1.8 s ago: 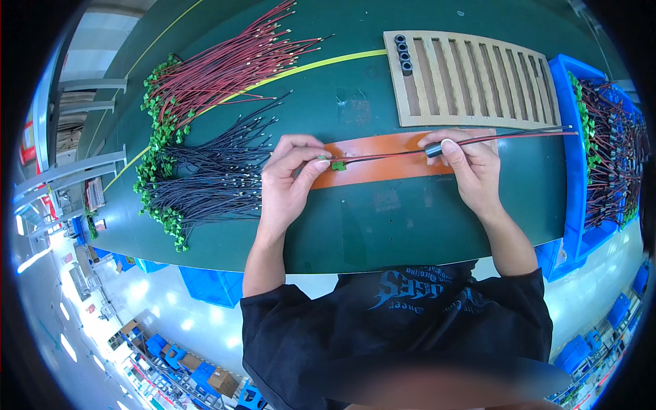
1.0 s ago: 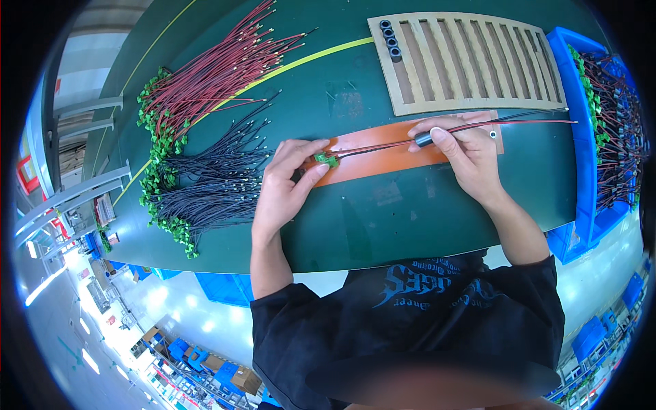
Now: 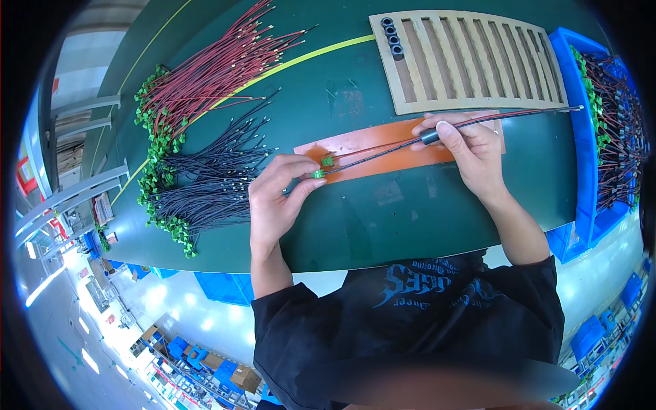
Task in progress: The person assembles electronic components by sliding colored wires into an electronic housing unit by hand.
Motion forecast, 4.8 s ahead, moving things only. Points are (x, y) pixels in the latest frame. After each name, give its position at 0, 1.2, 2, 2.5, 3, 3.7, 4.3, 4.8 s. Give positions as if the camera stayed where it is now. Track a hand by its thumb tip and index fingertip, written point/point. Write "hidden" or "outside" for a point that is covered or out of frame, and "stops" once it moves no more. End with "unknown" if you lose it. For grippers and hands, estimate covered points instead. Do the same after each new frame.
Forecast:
red and black wire pair with green connectors: (410, 140) (404, 145) (399, 145) (401, 143) (407, 139) (416, 146) (437, 164) (523, 107)
black cylindrical ferrite core: (429, 135) (424, 140) (420, 140) (420, 138) (424, 137) (434, 142) (459, 160) (449, 170)
left hand: (319, 180)/(313, 166) (319, 183)/(315, 171) (318, 181)/(321, 167) (311, 170)/(316, 156) (303, 163)/(311, 155) (320, 176)/(321, 156) (331, 185)/(327, 174) (495, 199)/(528, 179)
right hand: (442, 127)/(423, 126) (438, 133)/(419, 129) (432, 134)/(415, 131) (431, 134)/(416, 131) (434, 135)/(421, 130) (446, 139)/(428, 136) (472, 142)/(447, 151) (484, 166)/(465, 176)

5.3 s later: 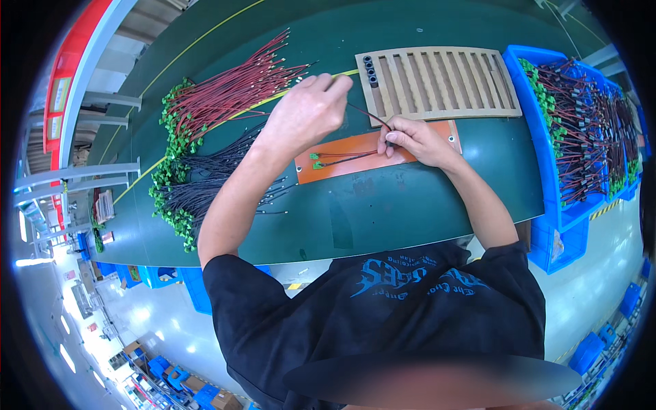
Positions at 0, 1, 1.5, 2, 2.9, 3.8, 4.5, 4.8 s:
red and black wire pair with green connectors: (379, 121) (350, 129) (349, 127) (361, 136) (364, 133) (402, 126) (414, 119) (415, 118)
black cylindrical ferrite core: (391, 143) (368, 143) (367, 140) (367, 142) (376, 143) (388, 131) (402, 123) (401, 123)
left hand: (329, 109)/(336, 96) (335, 136)/(332, 132) (339, 136)/(338, 134) (354, 147)/(353, 146) (367, 149)/(359, 147) (391, 140)/(390, 126) (413, 127)/(409, 111) (415, 124)/(415, 119)
right hand: (387, 136)/(385, 144) (368, 143)/(370, 134) (371, 133)/(366, 134) (370, 136)/(365, 135) (381, 136)/(377, 131) (425, 117)/(417, 118) stops

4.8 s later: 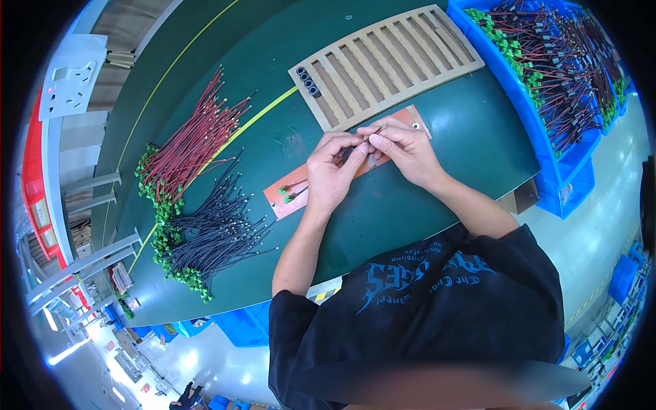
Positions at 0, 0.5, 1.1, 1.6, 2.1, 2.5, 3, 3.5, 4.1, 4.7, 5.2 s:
red and black wire pair with green connectors: (361, 142) (360, 133) (347, 144) (350, 157) (350, 158) (353, 154) (359, 147) (362, 145) stops
black cylindrical ferrite core: (347, 153) (340, 148) (333, 157) (343, 162) (340, 167) (343, 163) (350, 152) (351, 151) (350, 152) (353, 150) (355, 149)
left hand: (363, 149)/(362, 141) (357, 143)/(356, 136) (353, 149)/(351, 141) (350, 171)/(341, 153) (345, 171)/(338, 163) (346, 168)/(338, 160) (352, 157)/(347, 147) (358, 154)/(353, 144) (356, 158)/(349, 145) (360, 149)/(355, 137) (392, 126)/(386, 128)
right hand: (373, 138)/(363, 137) (370, 133)/(361, 133) (359, 140)/(356, 143) (361, 150)/(369, 151) (365, 146)/(376, 147) (380, 133)/(391, 135) (385, 128)/(398, 130) (386, 128)/(397, 130) (388, 123)/(401, 127) (392, 126)/(405, 130) (396, 118)/(410, 124)

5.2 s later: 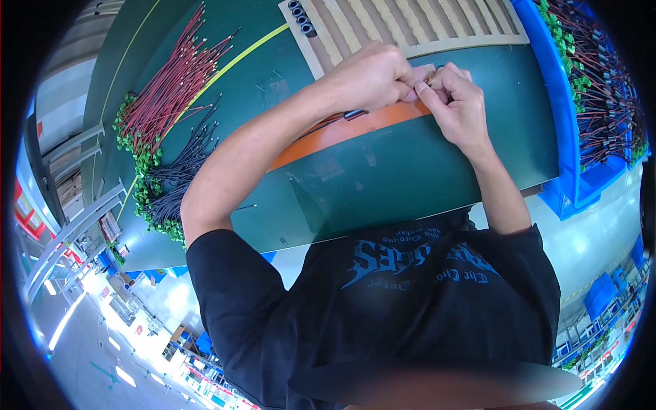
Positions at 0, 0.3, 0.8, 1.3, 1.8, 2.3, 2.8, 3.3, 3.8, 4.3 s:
red and black wire pair with green connectors: (369, 110) (374, 114) (378, 113) (377, 114) (434, 91) (418, 91) (414, 68) (415, 77) (384, 105) (382, 103)
left hand: (410, 95)/(400, 96) (397, 105)/(386, 90) (363, 127)/(361, 116) (361, 128)/(358, 117) (447, 84)/(444, 80) (445, 82)/(441, 72) (426, 68)/(414, 68) (430, 78)/(416, 84) (413, 93)/(405, 85) (415, 95)/(404, 93)
right hand: (417, 86)/(435, 98) (421, 91)/(438, 102) (421, 90)/(439, 102) (419, 91)/(438, 102) (462, 76)/(471, 87) (443, 74)/(452, 77) (432, 55)/(446, 70) (450, 65)/(452, 75) (429, 79)/(437, 89) (412, 85)/(425, 90)

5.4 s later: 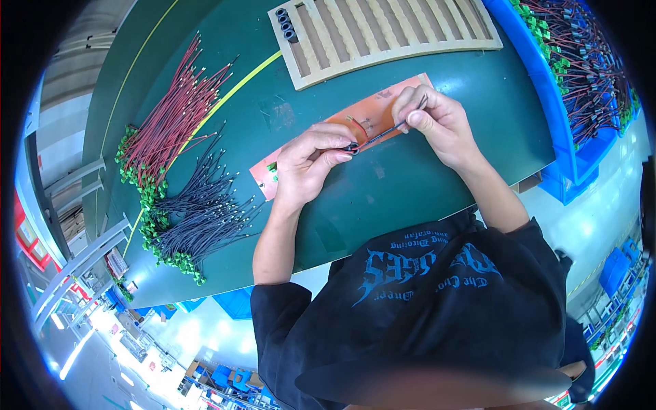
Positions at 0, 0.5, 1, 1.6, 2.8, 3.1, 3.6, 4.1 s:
red and black wire pair with green connectors: (366, 141) (355, 139) (347, 155) (346, 153) (362, 156) (369, 149) (345, 143) (364, 145)
black cylindrical ferrite core: (348, 148) (342, 146) (342, 145) (342, 155) (360, 156) (362, 154) (335, 147) (345, 153)
left hand: (347, 156)/(345, 143) (345, 155)/(341, 139) (344, 153)/(337, 134) (350, 164)/(339, 139) (357, 164)/(350, 147) (362, 161)/(352, 144) (343, 161)/(335, 135) (356, 158)/(353, 142)
right hand: (403, 117)/(407, 123) (370, 124)/(357, 121) (362, 188)/(352, 174) (376, 138)/(361, 155) (380, 136)/(402, 163) (383, 130)/(405, 157) (389, 112)/(372, 119) (384, 127)/(367, 119)

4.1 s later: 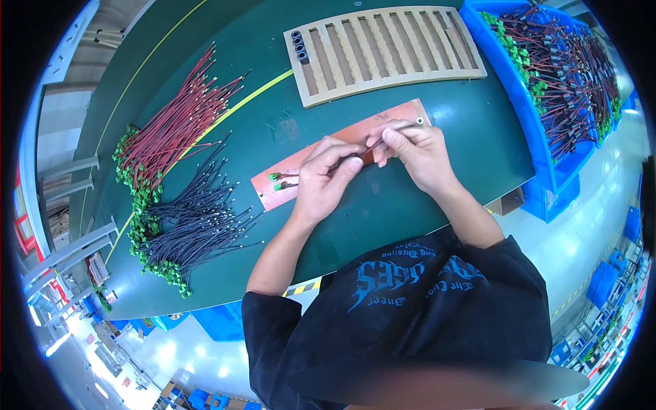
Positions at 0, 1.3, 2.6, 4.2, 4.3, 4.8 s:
red and black wire pair with green connectors: (367, 150) (403, 115) (382, 126) (382, 153) (381, 148) (382, 154)
black cylindrical ferrite core: (348, 159) hidden (368, 135) hidden hidden (370, 160)
left hand: (359, 161)/(358, 148) (391, 116)/(395, 117) (378, 151)/(381, 122) (368, 163)/(374, 139) (366, 159)/(367, 137) (372, 166)/(368, 147)
right hand: (385, 134)/(371, 127) (429, 96)/(416, 96) (423, 98)/(414, 96) (416, 108)/(426, 138) (415, 111)/(430, 138) (407, 131)/(423, 148)

